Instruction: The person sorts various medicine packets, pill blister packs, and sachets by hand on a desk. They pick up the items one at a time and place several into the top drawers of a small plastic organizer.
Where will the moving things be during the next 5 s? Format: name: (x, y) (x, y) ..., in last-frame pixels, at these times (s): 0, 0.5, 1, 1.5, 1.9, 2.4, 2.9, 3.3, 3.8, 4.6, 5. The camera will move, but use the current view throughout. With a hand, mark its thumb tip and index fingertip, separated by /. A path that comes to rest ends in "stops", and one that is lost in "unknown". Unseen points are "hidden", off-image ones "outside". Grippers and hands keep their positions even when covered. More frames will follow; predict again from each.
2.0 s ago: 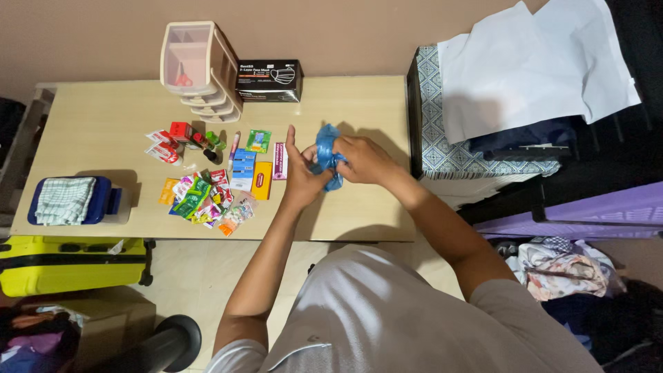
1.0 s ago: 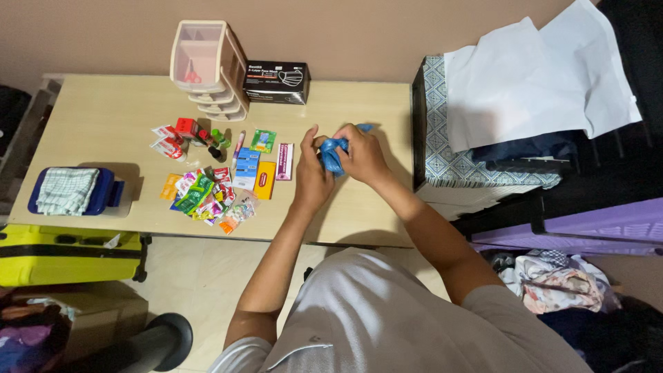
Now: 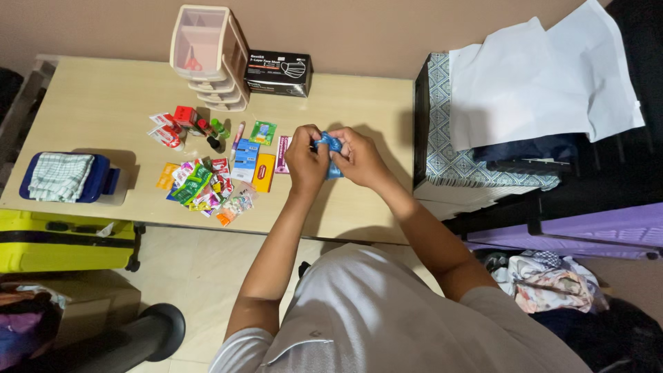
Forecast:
blue plastic bag: (329, 150) (334, 144) (335, 151) (339, 146) (338, 146) (345, 150) (342, 160) (345, 163) (340, 150) (341, 160) (351, 165)
left hand: (321, 138)/(316, 137) (329, 149)/(329, 132) (342, 163)/(330, 148) (346, 155)/(334, 147) (343, 160)/(331, 136) (345, 161)/(338, 147) (338, 159)/(335, 149) (343, 158)/(343, 158) (346, 158)/(327, 141) (348, 173)/(336, 150) (350, 168)/(347, 160)
right hand: (333, 153)/(329, 137) (344, 148)/(341, 125) (340, 141)/(337, 142) (347, 136)/(341, 140) (341, 142)/(335, 138) (347, 137)/(344, 140) (340, 136)/(335, 142) (345, 138)/(341, 148) (351, 137)/(347, 145) (340, 139)/(338, 147) (346, 140)/(343, 148)

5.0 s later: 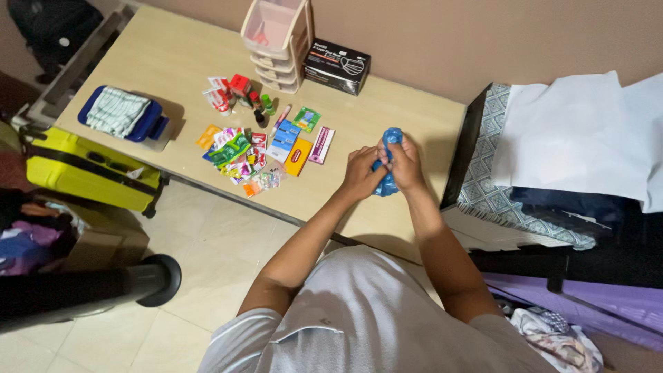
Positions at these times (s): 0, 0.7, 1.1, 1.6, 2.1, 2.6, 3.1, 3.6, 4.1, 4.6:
blue plastic bag: (387, 166) (395, 170) (372, 171) (337, 181) (165, 153) (96, 104) (95, 99) (72, 84) (61, 86) (61, 86)
blue-lidded plastic container with checked cloth: (123, 115) (123, 115) (123, 115) (123, 115) (123, 115) (123, 115) (114, 112) (90, 95) stops
left hand: (386, 169)/(385, 160) (394, 168)/(393, 161) (368, 156)/(369, 154) (335, 178)/(325, 168) (163, 154)/(149, 149) (96, 111)/(81, 93) (108, 110)/(83, 87) (85, 97)/(42, 67) (62, 83)/outside (154, 120)/(121, 108)
right hand: (389, 140)/(385, 147) (396, 141)/(393, 146) (379, 179)/(379, 155) (360, 179)/(359, 164) (330, 170)/(327, 158) (208, 152)/(210, 141) (159, 131)/(157, 127) (125, 118)/(121, 112) (148, 124)/(153, 125) (249, 131)/(250, 124)

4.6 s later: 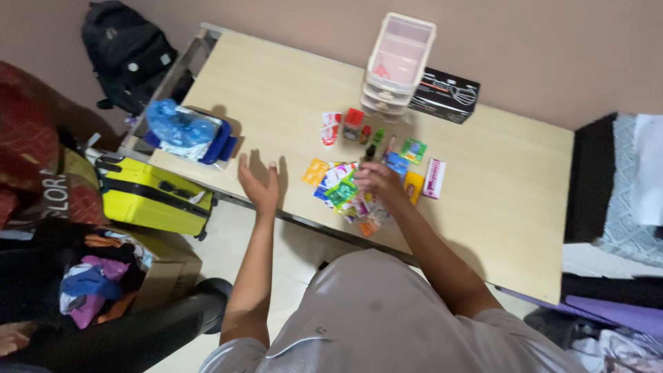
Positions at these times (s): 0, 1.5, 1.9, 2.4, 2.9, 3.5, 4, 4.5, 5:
small red-topped box: (353, 121) (351, 126) (359, 110) (454, 138) (499, 112) (485, 102) (484, 101) (489, 100) (482, 95)
left hand: (273, 166)/(243, 155) (349, 127)/(354, 109) (354, 108)/(358, 100) (454, 144)/(463, 130) (489, 174)/(498, 141) (446, 238)/(444, 223) (448, 236)/(446, 217) (434, 224)/(429, 205) (378, 161)/(372, 142)
right hand: (368, 176)/(364, 167) (462, 197)/(460, 192) (452, 193)/(450, 188) (459, 166)/(480, 138) (504, 125)/(518, 109) (490, 111)/(500, 97) (490, 111)/(499, 96) (500, 114)/(517, 97) (466, 164)/(472, 154)

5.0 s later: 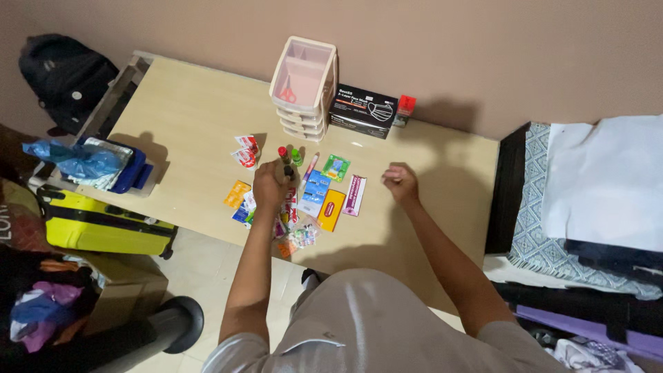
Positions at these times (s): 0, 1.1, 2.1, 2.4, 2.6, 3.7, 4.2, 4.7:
red and white tube: (248, 143) (258, 152) (417, 133) (411, 127) stops
red and white tube: (246, 156) (253, 165) (386, 190) (377, 201) (379, 199) (400, 178) (406, 137) (405, 134)
left hand: (286, 179)/(278, 160) (246, 154)/(253, 150) (381, 187)/(384, 183) (372, 199)/(376, 194) (373, 198)/(376, 195) (400, 176)/(405, 163) (377, 206)/(375, 180) (366, 231)/(363, 204)
right hand: (382, 178)/(387, 168) (341, 185)/(340, 171) (421, 137)/(430, 139) (414, 131)/(418, 131) (413, 130)/(414, 127) (393, 185)/(391, 181) (408, 140)/(410, 135) (421, 134)/(421, 133)

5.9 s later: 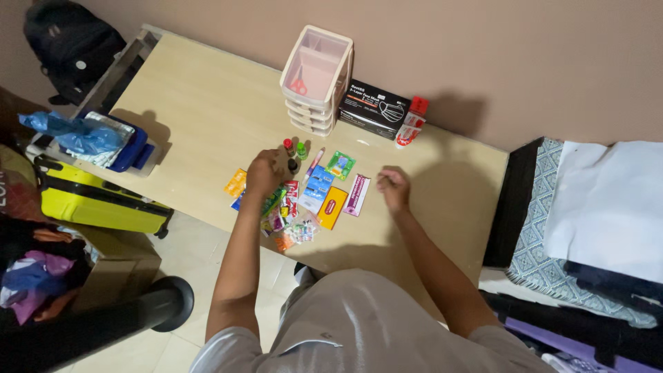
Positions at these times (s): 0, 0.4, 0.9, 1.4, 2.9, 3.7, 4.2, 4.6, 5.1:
small dark bottle with black cap: (292, 165) (291, 166) (322, 181) (377, 175) (394, 152) (403, 153) (412, 153) (434, 128) (431, 118)
left hand: (281, 170)/(279, 152) (293, 166)/(294, 158) (314, 172)/(319, 167) (342, 181)/(344, 157) (324, 217)/(322, 195) (318, 221)/(316, 202) (292, 154)/(292, 134) (290, 149)/(291, 140) (279, 153)/(276, 142)
right hand: (382, 175)/(382, 168) (325, 181)/(324, 174) (330, 189)/(324, 176) (371, 186)/(375, 173) (385, 155)/(394, 152) (394, 156)/(406, 153) (405, 157)/(416, 155) (424, 132)/(434, 130) (420, 127)/(430, 124)

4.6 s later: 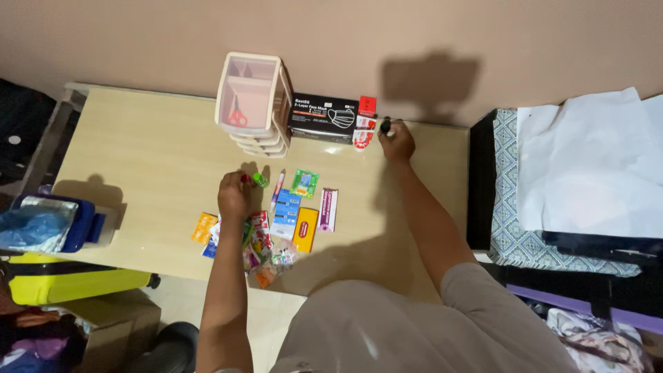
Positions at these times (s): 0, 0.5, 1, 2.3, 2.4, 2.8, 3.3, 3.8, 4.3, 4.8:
small bottle with red cap: (246, 180) (232, 189) (322, 217) (394, 122) stops
small green bottle: (259, 179) (259, 179) (259, 179) (259, 179) (259, 179) (259, 179) (259, 179) (305, 182) (355, 185) (410, 131)
left hand: (245, 184)/(244, 174) (232, 195)/(225, 185) (324, 220)/(322, 208) (303, 235)/(291, 216) (303, 234)/(291, 214) (297, 238)/(285, 217) (263, 201)/(250, 184) (263, 174)/(262, 169) (358, 192)/(362, 180) (351, 207)/(344, 186)
right hand: (380, 132)/(388, 128) (375, 127)/(383, 121) (347, 212)/(345, 200) (389, 127)/(391, 117) (387, 128)/(391, 116) (384, 128)/(391, 119) (391, 143)/(405, 128) (379, 187)/(384, 176) (356, 195)/(358, 181) (412, 134)/(413, 126)

